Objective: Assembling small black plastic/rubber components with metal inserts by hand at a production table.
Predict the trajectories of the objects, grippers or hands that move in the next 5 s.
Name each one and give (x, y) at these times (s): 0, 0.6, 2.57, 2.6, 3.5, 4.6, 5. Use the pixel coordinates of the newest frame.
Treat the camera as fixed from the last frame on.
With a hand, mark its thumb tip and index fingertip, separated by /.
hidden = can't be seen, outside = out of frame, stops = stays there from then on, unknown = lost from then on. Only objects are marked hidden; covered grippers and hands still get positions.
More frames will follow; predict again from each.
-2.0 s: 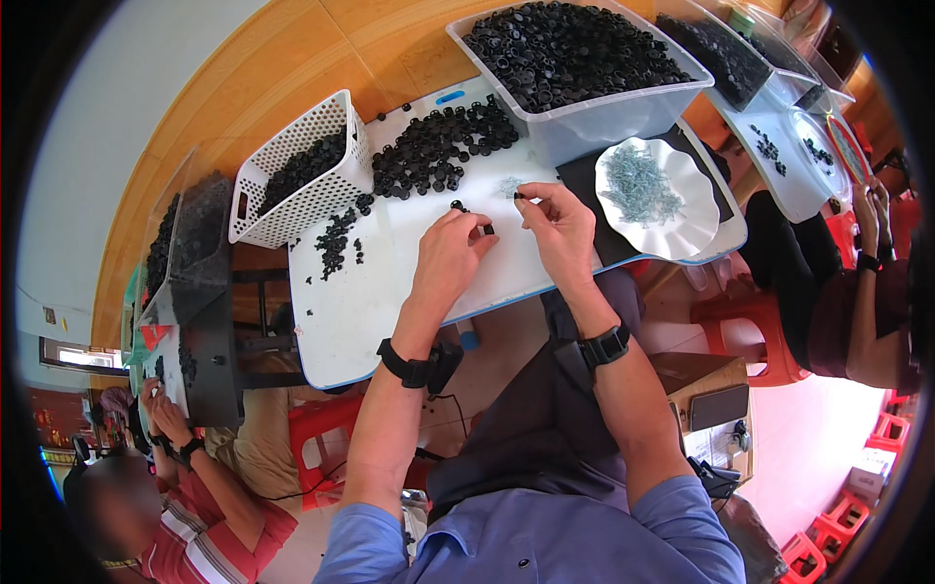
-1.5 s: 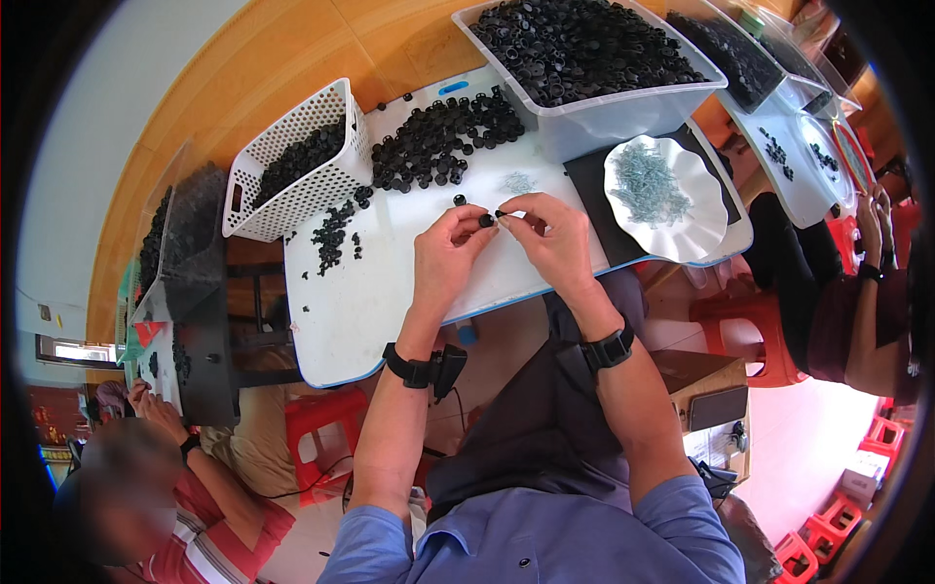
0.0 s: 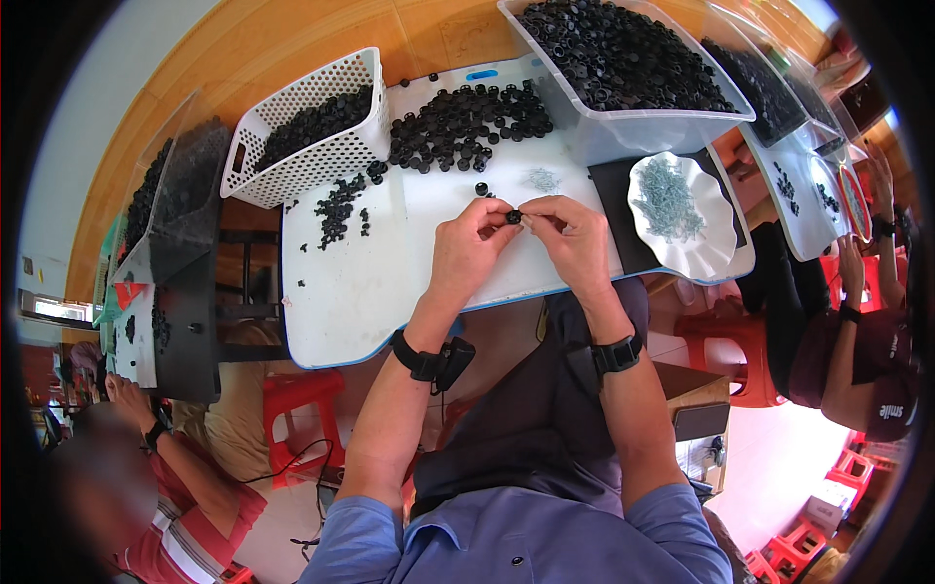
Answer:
small black plastic insert: (491, 194) (491, 194) (491, 194) (491, 194) (491, 194) (503, 201) (507, 208)
left hand: (517, 228)/(506, 210) (513, 228)/(505, 208) (509, 221)/(509, 210) (512, 223)/(512, 211) (430, 173)/(429, 161) (499, 213)/(501, 196) (505, 220)/(502, 203)

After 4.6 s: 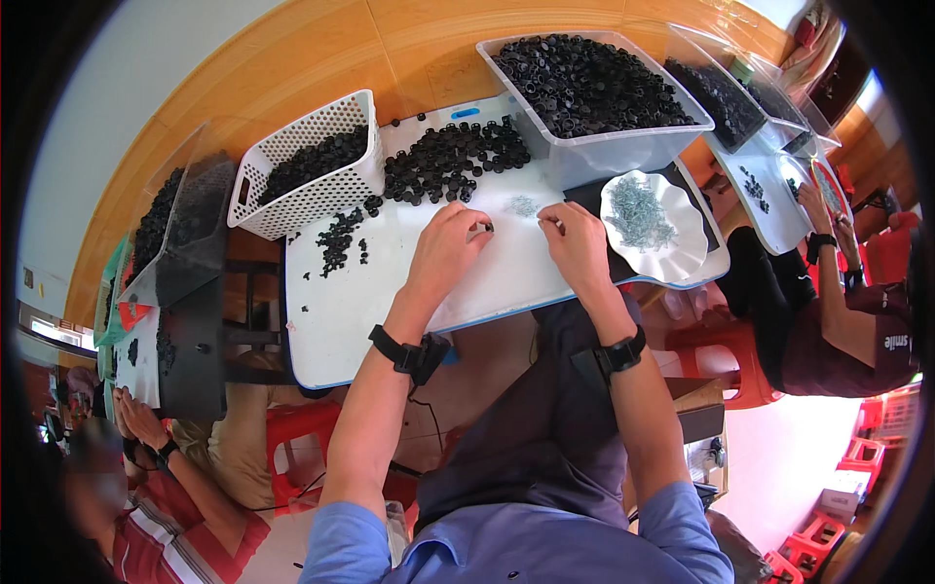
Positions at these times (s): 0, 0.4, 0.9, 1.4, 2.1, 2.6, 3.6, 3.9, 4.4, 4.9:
right hand: (549, 221)/(546, 217) (524, 206)/(517, 207) (522, 205)/(519, 208) (513, 222)/(510, 212) (505, 238)/(494, 216) (504, 238)/(498, 217) (500, 239)/(492, 230) (503, 233)/(504, 222) (496, 237)/(498, 233) (503, 229)/(501, 223)

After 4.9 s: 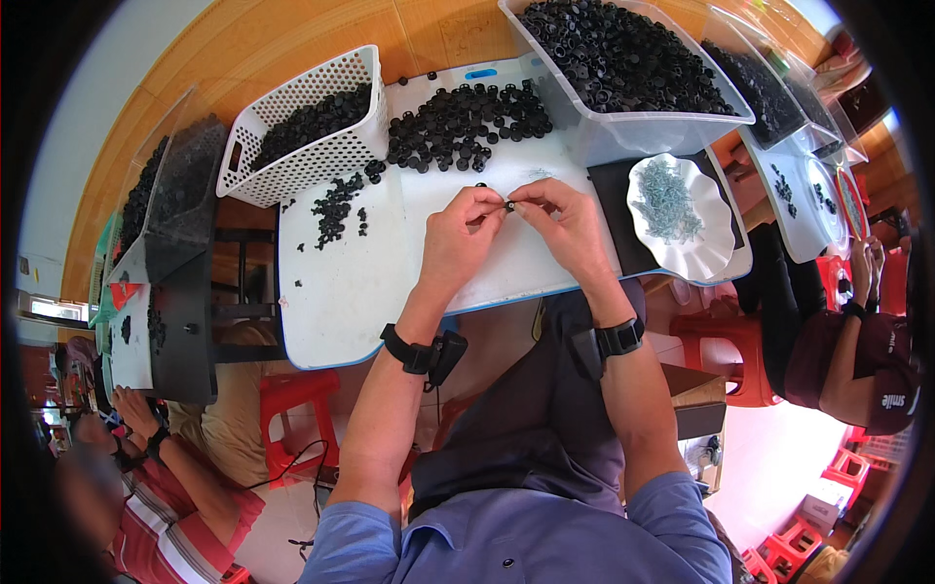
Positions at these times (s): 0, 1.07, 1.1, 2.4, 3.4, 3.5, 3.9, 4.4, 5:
black round plastic cap: (481, 185) (481, 185) (481, 185) (506, 203) (506, 205) (506, 205) (506, 208) (499, 207) (508, 203)
small black plastic insert: (510, 206) (528, 193) (527, 194) hidden hidden hidden hidden hidden hidden
left hand: (502, 213)/(497, 198) (479, 205)/(467, 182) (481, 204)/(469, 183) (505, 215)/(498, 190) (509, 217)/(500, 196) (509, 217)/(501, 196) (505, 219)/(499, 199) (500, 215)/(497, 197) (510, 211)/(510, 197)

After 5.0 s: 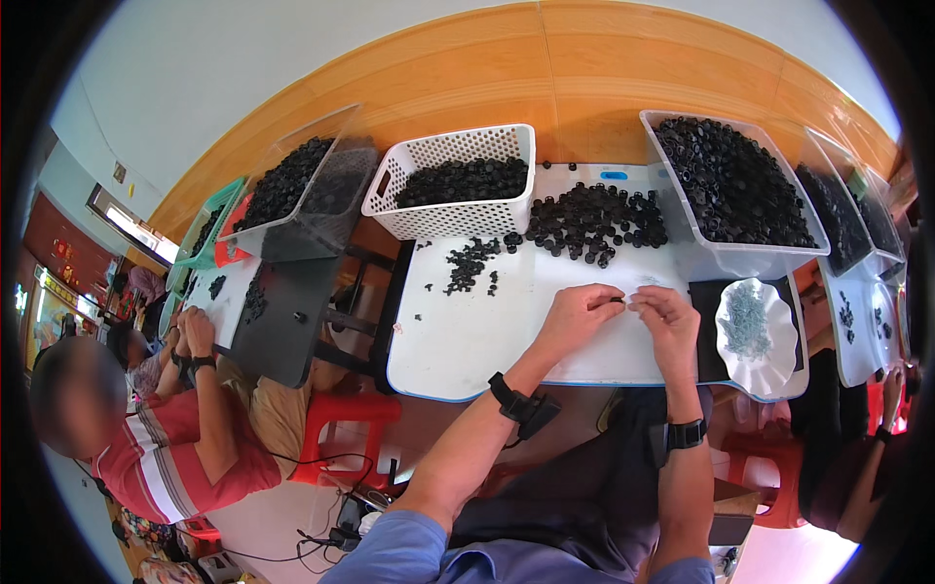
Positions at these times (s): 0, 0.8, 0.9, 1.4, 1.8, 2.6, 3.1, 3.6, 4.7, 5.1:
left hand: (617, 306)/(619, 294) (577, 247)/(577, 235) (529, 189)/(522, 170) (585, 263)/(587, 248) (583, 260)/(579, 247) (590, 296)/(583, 293) (591, 309)/(587, 295) (608, 306)/(604, 296) (610, 309)/(614, 294) (609, 307)/(614, 292)
right hand: (640, 307)/(637, 292) (654, 300)/(651, 288) (647, 294)/(644, 282) (651, 296)/(649, 281) (649, 298)/(645, 282) (659, 293)/(658, 280) (670, 292)/(669, 280) (665, 294)/(663, 286) stops

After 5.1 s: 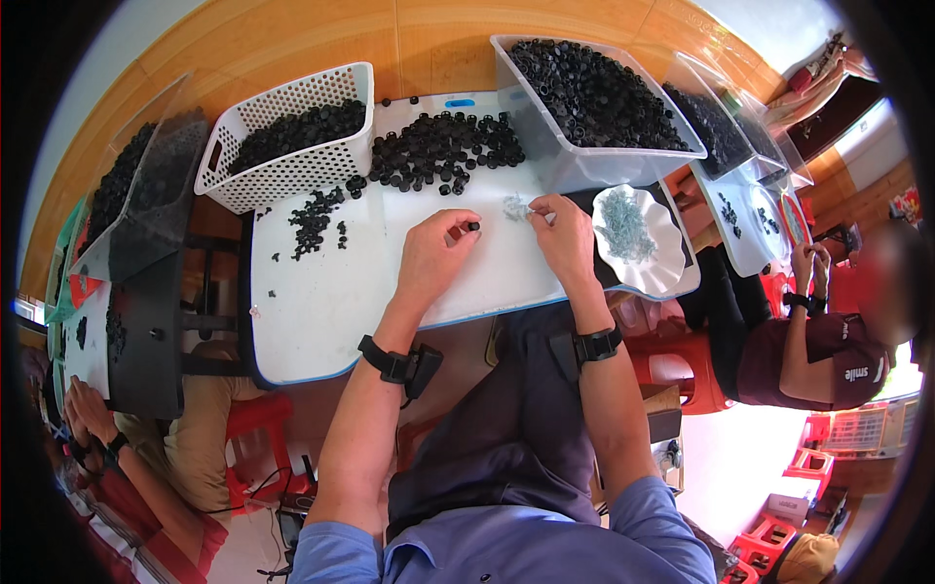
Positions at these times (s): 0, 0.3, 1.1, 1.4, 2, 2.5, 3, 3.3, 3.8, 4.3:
right hand: (535, 217)/(536, 207) (532, 218)/(531, 206) (495, 225)/(494, 220) (491, 231)/(489, 225) (486, 233)/(486, 228) (493, 229)/(493, 224) (490, 231)/(493, 225) stops

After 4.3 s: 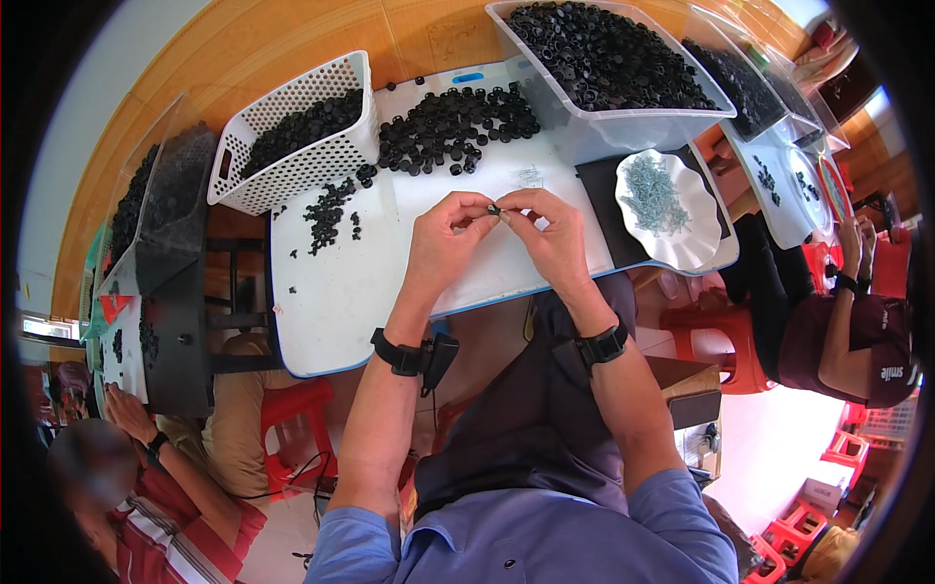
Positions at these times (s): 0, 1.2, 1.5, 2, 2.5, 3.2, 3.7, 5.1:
black round plastic cap: hidden (459, 172) (484, 192) (489, 194) (490, 204) (498, 208) stops
small black plastic insert: (494, 210) (510, 201) (511, 196) (518, 191) (504, 201) hidden hidden hidden
left hand: (491, 218)/(486, 202) (451, 176)/(450, 167) (446, 191)/(448, 177) (487, 208)/(484, 186) (482, 214)/(479, 196) (490, 219)/(487, 199) stops
right hand: (508, 214)/(501, 203) (514, 209)/(513, 197) (514, 204)/(513, 192) (520, 198)/(520, 187) (513, 207)/(510, 194) (509, 211)/(505, 201) (509, 209)/(505, 200) (515, 214)/(505, 207)

